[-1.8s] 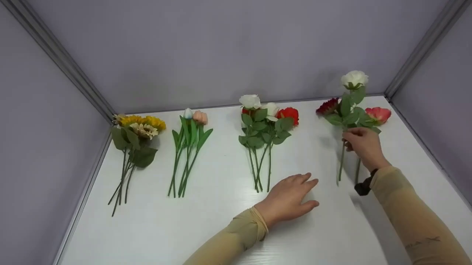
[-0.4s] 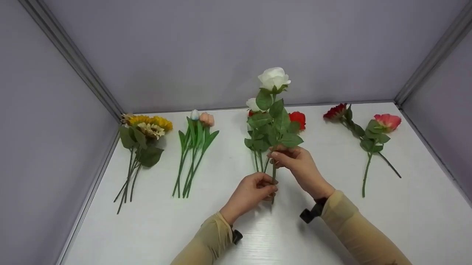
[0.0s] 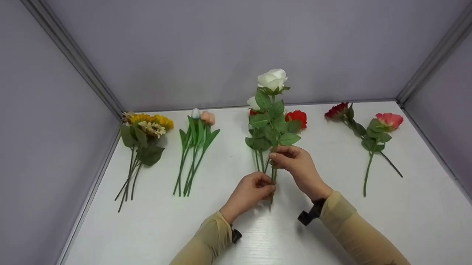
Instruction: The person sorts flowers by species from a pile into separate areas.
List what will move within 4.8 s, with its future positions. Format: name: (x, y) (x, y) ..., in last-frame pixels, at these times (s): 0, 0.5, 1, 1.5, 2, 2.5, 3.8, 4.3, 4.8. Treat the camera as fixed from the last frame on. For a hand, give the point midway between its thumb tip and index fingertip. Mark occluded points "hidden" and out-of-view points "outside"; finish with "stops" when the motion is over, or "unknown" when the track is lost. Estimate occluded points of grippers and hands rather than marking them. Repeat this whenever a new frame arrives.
white rose: (274, 124) (271, 124) (282, 124) (281, 131) (281, 134) (285, 134) (287, 130) stops
pink rose: (374, 144) (374, 144) (374, 144) (374, 144) (374, 144) (374, 144) (372, 143) (373, 131) (324, 121)
left hand: (275, 185) (274, 185) (271, 178) (262, 165) unknown
right hand: (272, 152) (272, 154) (279, 146) (280, 148) (279, 150) (284, 151) (368, 155) (366, 142) (319, 135)

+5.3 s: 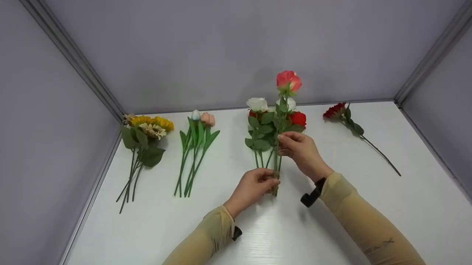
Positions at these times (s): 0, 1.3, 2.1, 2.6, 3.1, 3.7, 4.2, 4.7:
pink rose: (282, 124) (274, 127) (278, 129) (276, 135) stops
dark red sunflower: (358, 132) (358, 132) (358, 132) (358, 132) (358, 132) (358, 132) (357, 132) (357, 121)
left hand: (279, 176) (273, 178) (269, 174) (259, 179) (273, 181) (317, 201) (329, 203) (320, 192)
right hand: (279, 136) (274, 146) (277, 144) (275, 149) (299, 143) (372, 143) (381, 156) (373, 150)

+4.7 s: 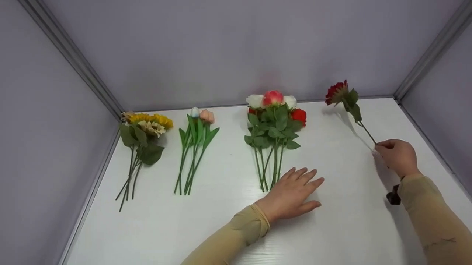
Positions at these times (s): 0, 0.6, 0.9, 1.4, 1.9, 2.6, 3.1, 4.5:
dark red sunflower: (358, 118) (286, 116) (262, 126) (257, 126) (260, 128) (260, 130) (241, 129) (139, 141)
left hand: (321, 188) (288, 146) (271, 148) (264, 150) (264, 153) (264, 156) (241, 153) (132, 157)
right hand: (372, 146) (299, 155) (272, 167) (264, 181) (262, 183) (259, 184) (254, 182) unknown

